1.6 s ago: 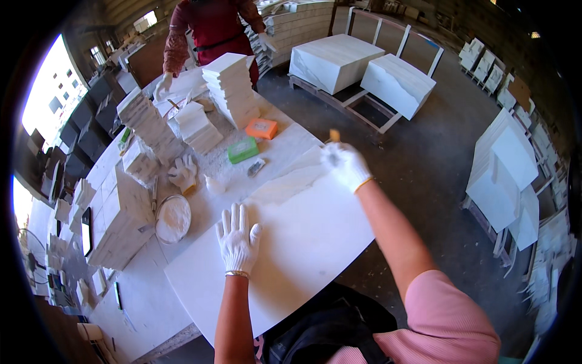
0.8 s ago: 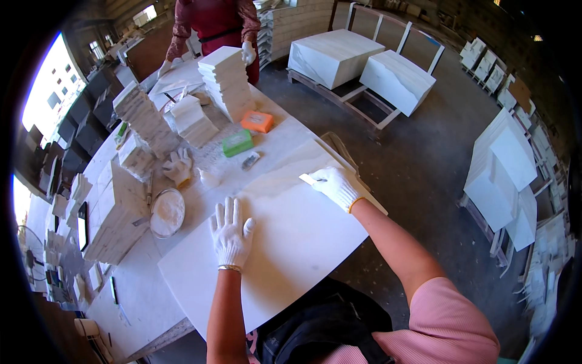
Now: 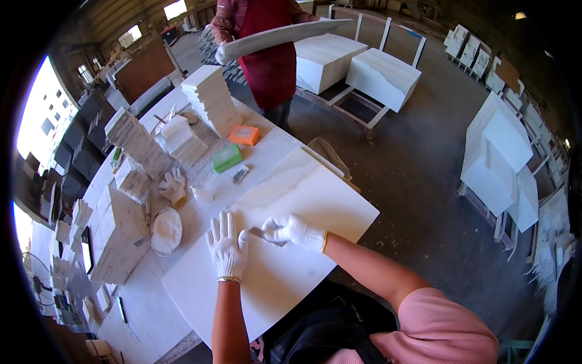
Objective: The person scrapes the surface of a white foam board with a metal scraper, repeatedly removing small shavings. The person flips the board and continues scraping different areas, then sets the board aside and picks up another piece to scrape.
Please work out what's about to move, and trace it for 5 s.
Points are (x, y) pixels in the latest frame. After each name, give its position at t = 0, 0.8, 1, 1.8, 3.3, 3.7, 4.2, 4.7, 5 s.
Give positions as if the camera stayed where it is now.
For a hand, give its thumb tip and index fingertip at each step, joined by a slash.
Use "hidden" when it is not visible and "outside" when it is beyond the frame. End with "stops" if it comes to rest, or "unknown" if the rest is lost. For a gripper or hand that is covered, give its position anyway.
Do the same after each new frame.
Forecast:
large white marble slab: (273, 238) (273, 238) (273, 238) (266, 254) (247, 277) stops
flat metal scraper blade: (257, 232) (323, 185) (269, 258) (362, 221) (228, 266) (348, 189) (280, 261) (266, 268) (276, 266)
right hand: (269, 229)/(269, 230) (329, 194)/(321, 194) (284, 258)/(276, 258) (368, 224)/(366, 226) (241, 266)/(233, 269) (350, 197)/(347, 198) (288, 261)/(285, 256) (272, 271)/(270, 265) (286, 268)/(281, 259)

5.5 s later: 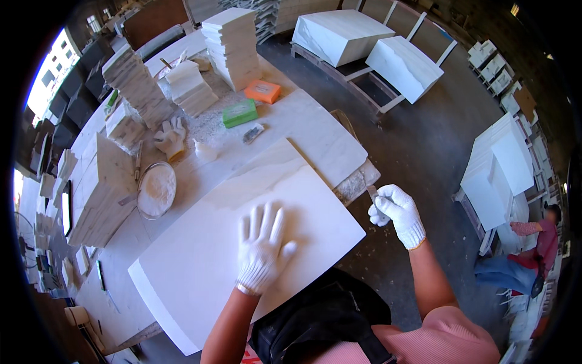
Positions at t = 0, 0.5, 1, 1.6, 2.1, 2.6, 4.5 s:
flat metal scraper blade: (373, 193) (357, 171) (210, 199) (182, 193) (180, 193) (196, 188) (333, 187)
left hand: (297, 244)/(280, 210) (307, 237)/(297, 202) unknown
right hand: (380, 198)/(376, 201) (362, 185)/(356, 170) (225, 200)/(220, 191) (188, 194)/(188, 187) (187, 194)/(188, 188) (209, 190)/(208, 184) (342, 199)/(340, 186)

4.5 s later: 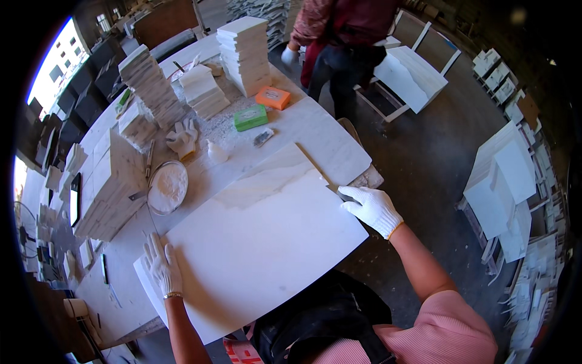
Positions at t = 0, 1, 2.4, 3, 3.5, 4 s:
flat metal scraper blade: (337, 191) (334, 185) (232, 249) stops
small white squeeze bottle: (216, 152) (216, 152) (239, 154) (348, 183) (344, 184) (343, 184)
left hand: (168, 247)/(153, 235) (168, 247)/(153, 234) (219, 242)/(239, 236) stops
right hand: (346, 203)/(344, 190) (345, 194)/(341, 183) (243, 164)/(245, 153) (352, 188)/(348, 180) (348, 191)/(345, 181) (346, 189)/(345, 180)

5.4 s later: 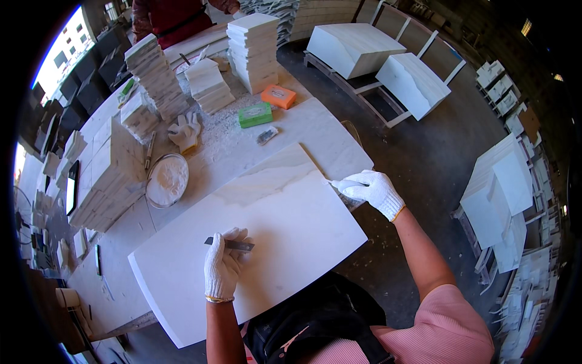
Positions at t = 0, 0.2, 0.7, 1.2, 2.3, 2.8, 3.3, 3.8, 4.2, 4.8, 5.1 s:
large white marble slab: (252, 244) (252, 244) (252, 244) (252, 244) (252, 244) (252, 244) (252, 244) (252, 244) (235, 251) (224, 252) (222, 253)
flat metal scraper blade: (231, 244) (231, 244) (231, 244) (231, 244) (235, 244) (228, 241) (268, 248) (368, 216) (364, 208) (343, 240) (336, 252)
small white squeeze bottle: (345, 187) (344, 186) (345, 185) (344, 184) (212, 158) stops
left hand: (216, 236)/(236, 232) (215, 236)/(236, 232) (216, 236)/(236, 233) (215, 236)/(235, 233) (222, 236)/(245, 232) (218, 237)/(236, 227) (261, 239)/(275, 228) (171, 301)/(184, 283) (223, 335)/(238, 328) (195, 312)/(207, 307) (189, 317)/(200, 315)
right hand: (348, 191)/(346, 183) (348, 190)/(346, 181) (349, 190)/(346, 181) (350, 190)/(346, 182) (215, 164)/(221, 156) (254, 235)/(251, 223) (281, 256)/(275, 249) (368, 230)/(363, 233) (363, 228)/(359, 227) (351, 249)/(357, 257) (346, 263)/(351, 269)

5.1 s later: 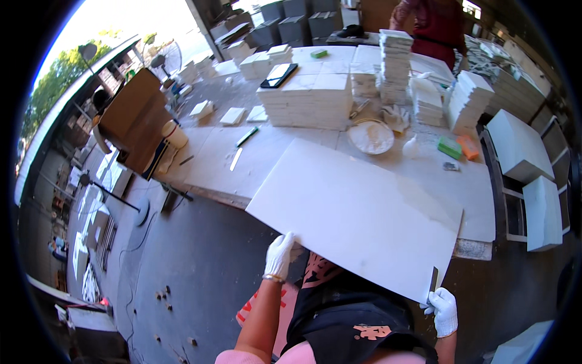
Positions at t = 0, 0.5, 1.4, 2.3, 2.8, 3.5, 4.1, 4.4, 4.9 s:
large white marble slab: (359, 217) (378, 225) stops
flat metal scraper blade: (434, 279) (471, 260) (447, 242) (460, 234) (447, 236) (448, 247) (442, 251) (448, 232) (446, 237)
left hand: (291, 233)/(297, 240) (337, 196)/(326, 180) unknown
right hand: (433, 292)/(431, 301) (466, 275)/(463, 275) (455, 249)/(451, 253) (463, 246)/(460, 244) (454, 244)/(453, 234) (457, 259)/(454, 247) (450, 260)/(449, 249) (456, 242)/(454, 231) (453, 246)/(450, 237)

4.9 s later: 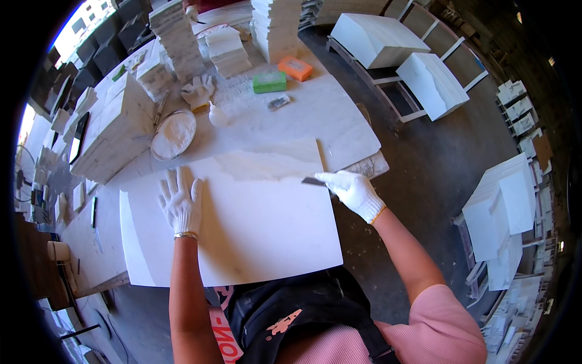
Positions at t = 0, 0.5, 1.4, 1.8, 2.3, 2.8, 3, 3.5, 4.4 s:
large white marble slab: (234, 217) (234, 217) (234, 217) (234, 217) (234, 217) (234, 217) (234, 217) (234, 217) (243, 232)
flat metal scraper blade: (314, 181) (336, 183) (313, 176) (316, 188) (316, 183) (316, 181) (315, 184) (338, 229) (314, 254)
right hand: (329, 185)/(319, 177) (349, 188)/(343, 183) (327, 180)/(322, 173) (330, 190)/(323, 181) (330, 187)/(323, 178) (329, 185)/(323, 177) (329, 186)/(321, 179) (346, 231)/(342, 232) (326, 251)/(321, 252)

